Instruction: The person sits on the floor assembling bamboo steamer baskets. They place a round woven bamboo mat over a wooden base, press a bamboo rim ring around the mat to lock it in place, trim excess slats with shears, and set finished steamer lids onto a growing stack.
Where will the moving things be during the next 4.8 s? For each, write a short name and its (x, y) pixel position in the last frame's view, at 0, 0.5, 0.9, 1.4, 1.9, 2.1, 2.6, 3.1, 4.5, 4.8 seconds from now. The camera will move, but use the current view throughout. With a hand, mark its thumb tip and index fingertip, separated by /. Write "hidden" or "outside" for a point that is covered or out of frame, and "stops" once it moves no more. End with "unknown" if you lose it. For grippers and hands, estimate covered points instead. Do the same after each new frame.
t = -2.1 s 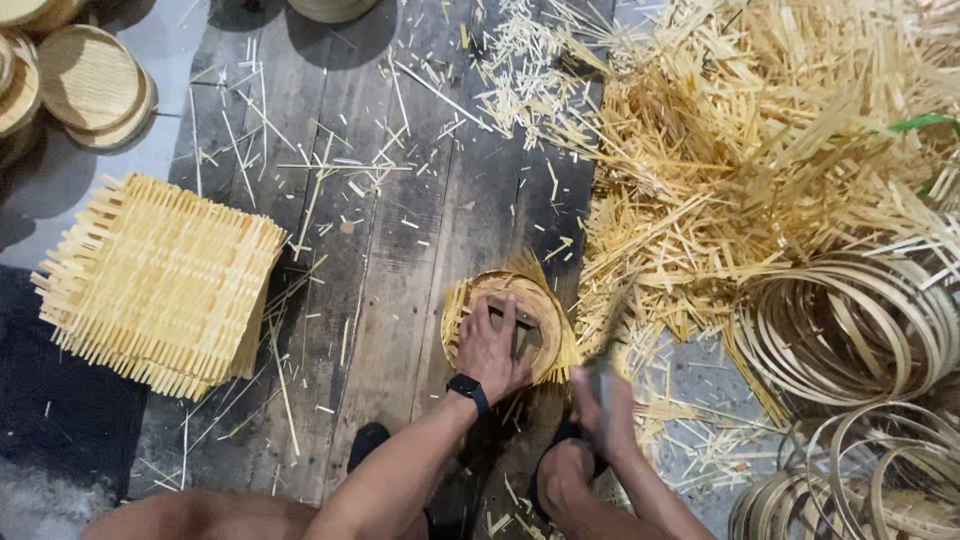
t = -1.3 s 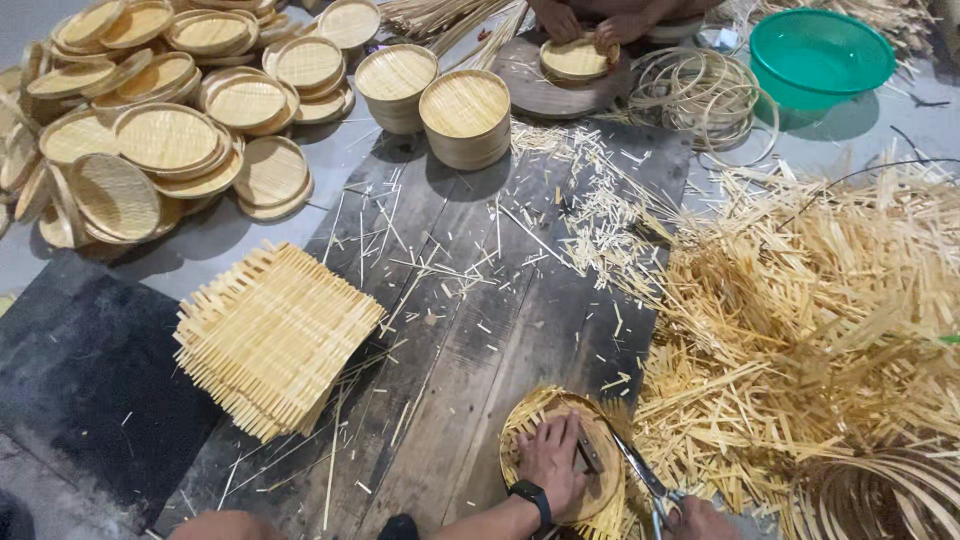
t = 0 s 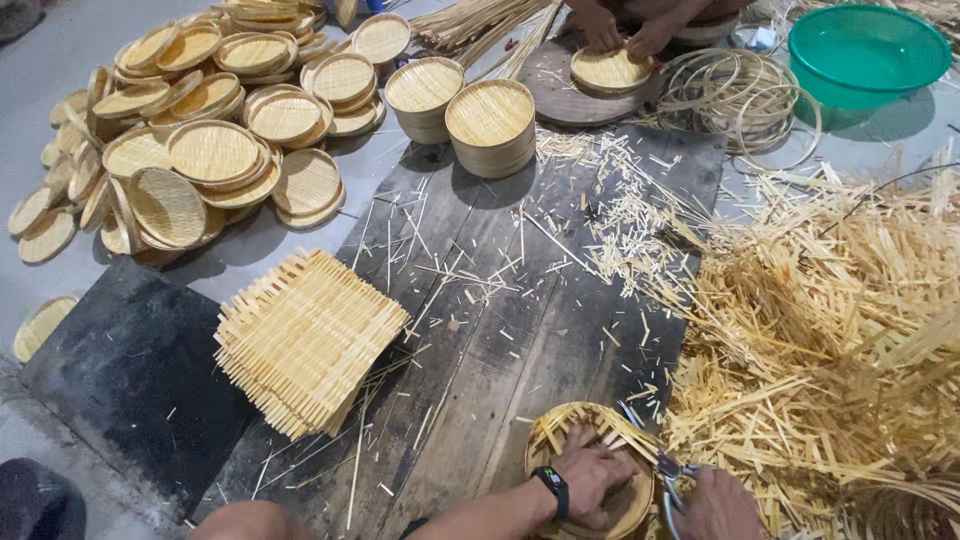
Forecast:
metal shears: (665, 468) (670, 472) (661, 465) (675, 475) (669, 495) (659, 490) (660, 497) (662, 507) (700, 515) outside
round wooden mold with handle: (594, 477) (601, 477) (588, 467) (589, 467) (586, 469) (588, 482) (586, 481) (586, 486) (578, 487) (577, 493)
round woven bamboo lid: (590, 472) (595, 473) (583, 465) (586, 464) (585, 469) (587, 481) (584, 482) (586, 487) (577, 489) (577, 495)
left hand: (604, 517)/(634, 468) (610, 499)/(599, 417) (587, 500)/(616, 431) (592, 506)/(613, 433) (616, 510)/(590, 426) (618, 511)/(593, 435) (594, 536)/(606, 462) (592, 531)/(599, 480) (557, 538)/(589, 463) (557, 538)/(587, 459)
right hand: (667, 499)/(704, 481) (677, 491)/(711, 473) (671, 479)/(692, 445) (682, 492)/(699, 460) (678, 523)/(702, 501) (667, 512)/(690, 490) (670, 516)/(685, 514) (669, 524)/(693, 516) outside outside

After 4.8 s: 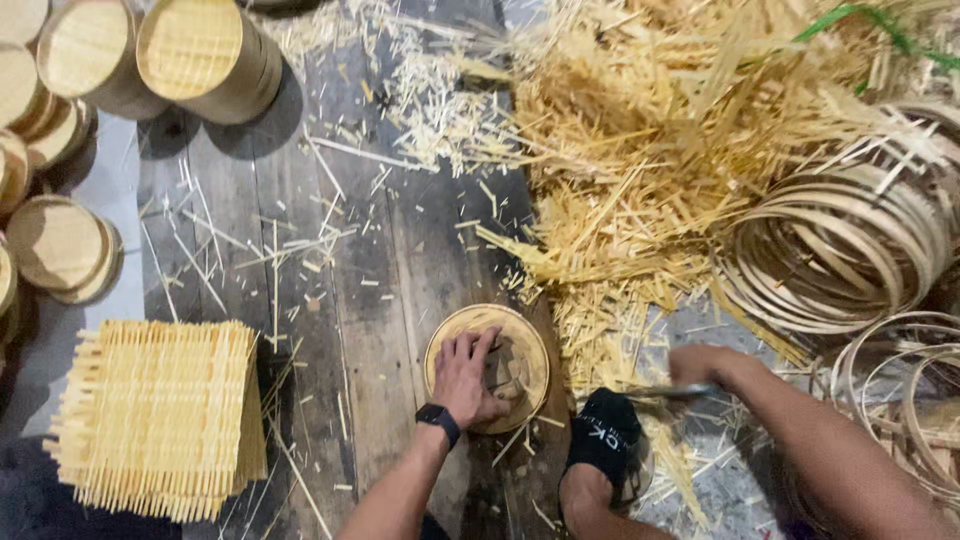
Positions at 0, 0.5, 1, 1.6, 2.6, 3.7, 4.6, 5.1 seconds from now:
metal shears: (660, 393) (619, 235) (593, 329) (675, 167) (649, 329) (636, 316) stops
round wooden mold with handle: (487, 368) (481, 366) (492, 379) (492, 379) (492, 379) (507, 380) stops
round woven bamboo lid: (487, 369) (481, 368) (489, 380) (489, 380) (489, 380) (502, 373) (504, 389) (502, 383)
heap of bamboo offcuts: (690, 135) (687, 77) (704, 92) (721, 34) outside stops
small bunch of bamboo slat trimmings: (513, 249) (513, 249) (513, 249) (526, 273) (540, 170) stops
left hand: (505, 403)/(496, 326) (510, 394)/(481, 319) (515, 303)/(452, 237) (554, 352)/(465, 284) (528, 270)/(519, 245) (539, 294)/(533, 294) (461, 364)/(473, 358) (468, 375)/(490, 355)
right hand: (669, 402)/(677, 390) (591, 239)/(628, 240) (596, 359)/(617, 348) (649, 139)/(656, 137) (650, 361)/(677, 354) (560, 321)/(571, 322) (552, 378)/(550, 387) (546, 369)/(540, 379)

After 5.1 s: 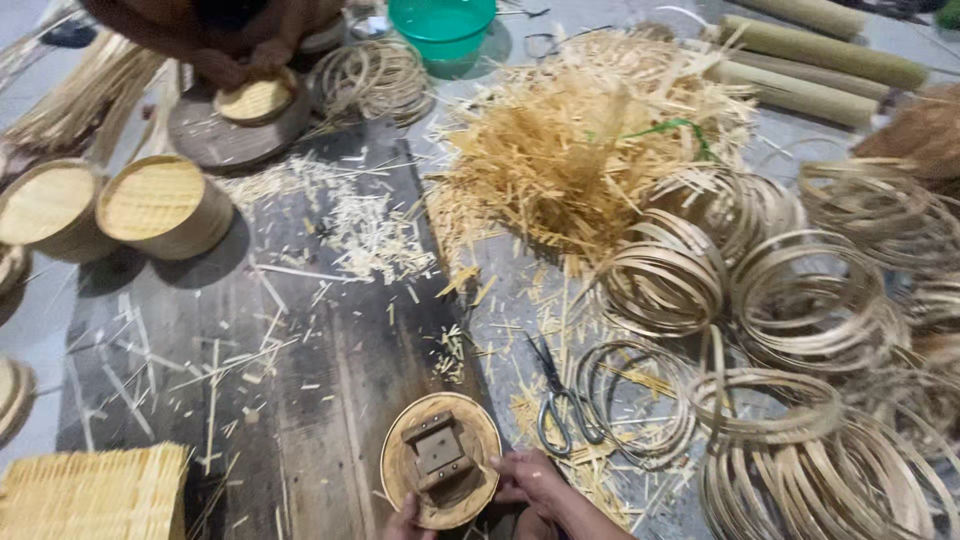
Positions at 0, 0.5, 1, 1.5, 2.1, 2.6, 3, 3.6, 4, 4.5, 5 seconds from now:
round wooden mold with handle: (439, 456) (435, 437) (413, 378) hidden hidden hidden hidden hidden hidden (421, 408) (430, 403)
round woven bamboo lid: (441, 461) (432, 441) (395, 388) (436, 397) (453, 463) (454, 464) (450, 455) (447, 450) (444, 449) (400, 417) (414, 402)
left hand: (411, 475)/(432, 453) (438, 481)/(437, 472) (440, 397)/(390, 361) (431, 374)/(428, 377) (423, 396)/(422, 417) (449, 441)/(439, 422) (452, 430)/(436, 407) (449, 427)/(429, 394) (439, 425)/(403, 402) (379, 397)/(373, 384) (398, 400)/(399, 385)
right hand: (484, 454)/(481, 467) (485, 452)/(487, 459) (465, 446)/(467, 400) (477, 363)/(475, 359) (453, 385)/(466, 406) (459, 443)/(470, 389) (460, 445)/(465, 405) (459, 439)/(477, 399) (468, 427)/(484, 419) (450, 472)/(453, 432) (441, 433)/(447, 402)

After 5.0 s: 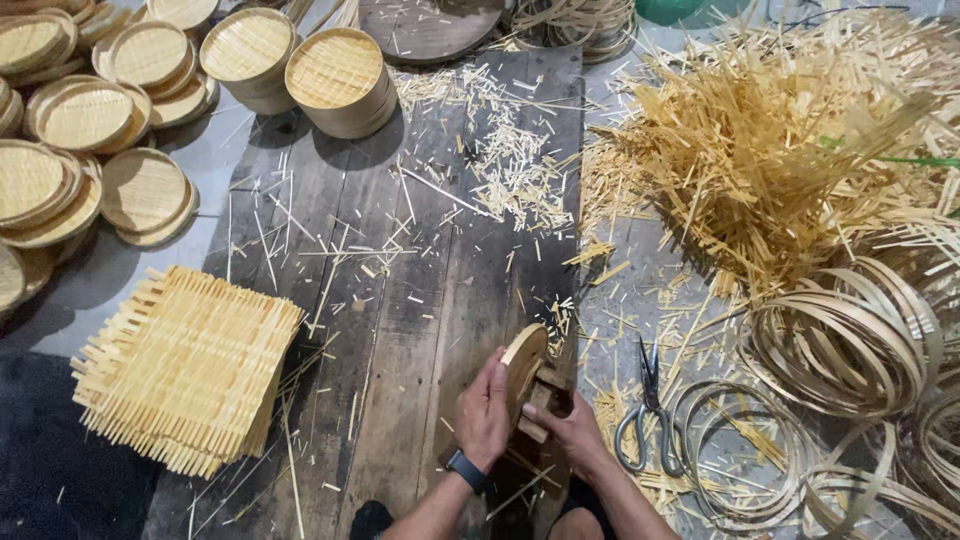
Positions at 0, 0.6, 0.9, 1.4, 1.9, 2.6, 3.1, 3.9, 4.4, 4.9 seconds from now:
round wooden mold with handle: (537, 387) (602, 397) (600, 409) (567, 399) (509, 374) (517, 392) hidden hidden hidden hidden
round woven bamboo lid: (518, 375) (456, 353) (472, 406) (484, 120) (484, 120) (484, 120) hidden hidden hidden hidden
square woven bamboo mat: (187, 369) (187, 369) (187, 369) (187, 369) (189, 356) (420, 299) (507, 376) stops
thin bamboo rim ring: (742, 453) (742, 453) (742, 453) (742, 453) (742, 453) (742, 453) (742, 453) (735, 457) (676, 314) (607, 531)
left hand: (500, 364)/(500, 346) (394, 341)/(421, 340) (431, 442)/(440, 436) (525, 376)/(539, 392) (324, 343)/(278, 311) (452, 391)/(459, 358) (452, 374)/(445, 370) (378, 356)/(357, 342) (547, 329)/(579, 318) (533, 324)/(556, 399)
right hand: (523, 409)/(536, 378) (646, 424)/(624, 409) (641, 434)/(621, 423) (618, 416)/(594, 405) (570, 404)/(556, 421) (613, 382)/(587, 379) (569, 399)/(578, 392) (712, 468)/(720, 466) (778, 408)/(754, 383) (560, 396)/(564, 380)

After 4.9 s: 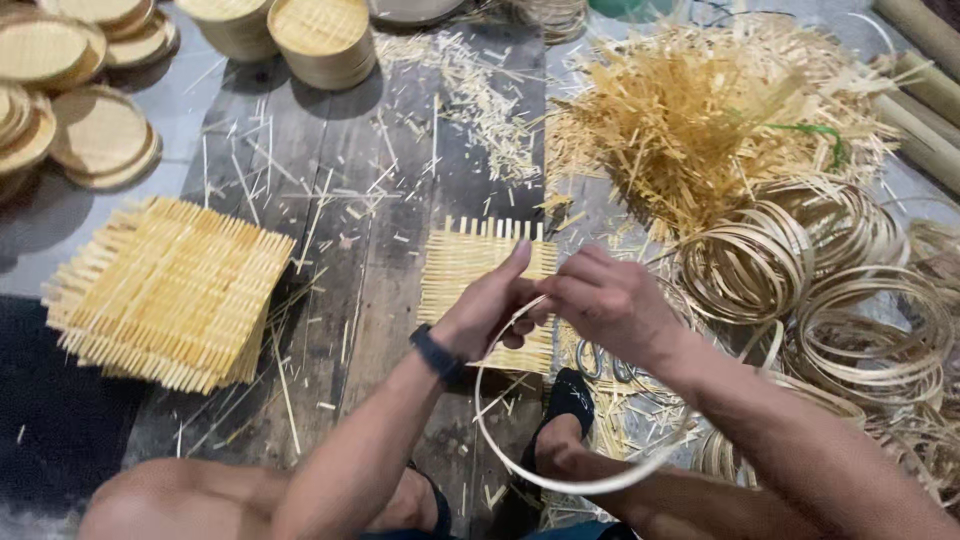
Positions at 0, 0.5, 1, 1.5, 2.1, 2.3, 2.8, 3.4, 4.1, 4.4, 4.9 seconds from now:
thin bamboo rim ring: (585, 393) (548, 338) (533, 347) (529, 327) (517, 316) (518, 310) (484, 311) (484, 309) (487, 312) (488, 318) (498, 313)
left hand: (519, 245)/(538, 308) (511, 261)/(528, 291) (496, 263)/(481, 297) (478, 246)/(465, 277) (470, 235)/(460, 260) (456, 239)/(452, 264) (431, 307)/(427, 293) (432, 302)/(423, 299) (437, 309)/(432, 305) (438, 314)/(431, 311) (492, 284)/(493, 285)
right hand: (544, 299)/(548, 284) (558, 268)/(570, 254) (565, 265)/(555, 282) (594, 255)/(584, 285) (591, 255)/(573, 284) (590, 262)/(564, 280) (542, 314)/(547, 308) (541, 311)/(546, 307) (547, 322)/(552, 320) (543, 330)/(550, 326) (469, 398)/(467, 347)

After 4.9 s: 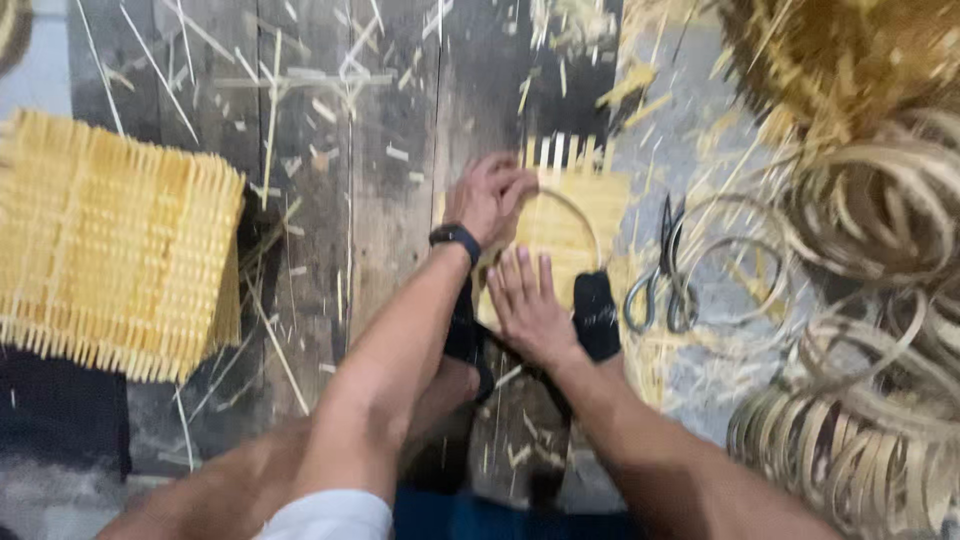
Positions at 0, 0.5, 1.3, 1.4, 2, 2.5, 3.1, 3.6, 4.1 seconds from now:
round wooden mold with handle: hidden hidden hidden hidden hidden hidden (504, 244) (512, 268) (515, 267)
square woven bamboo mat: (543, 233) (547, 229) (518, 260) (518, 266) (517, 264) (517, 255) (518, 279) (538, 281) (533, 276)
thin bamboo rim ring: (537, 252) (535, 247) (516, 260) (516, 267) (515, 265) (514, 248) (504, 251) (510, 271) (514, 267)
left hand: (526, 183)/(528, 181) (531, 172)/(533, 167) (527, 168)/(507, 186) (523, 171)/(506, 188) (528, 174)/(509, 188) (521, 146)/(497, 172) (491, 301)/(485, 272) (543, 295)/(522, 228) (529, 297)/(550, 240)
right hand: (493, 322)/(491, 267) (484, 313)/(485, 268) (560, 197)/(558, 201) (560, 195)/(558, 208) (564, 191)/(559, 219) (561, 173)/(565, 196) (612, 275)/(610, 272) (636, 283)/(674, 264) (625, 315)/(641, 304)

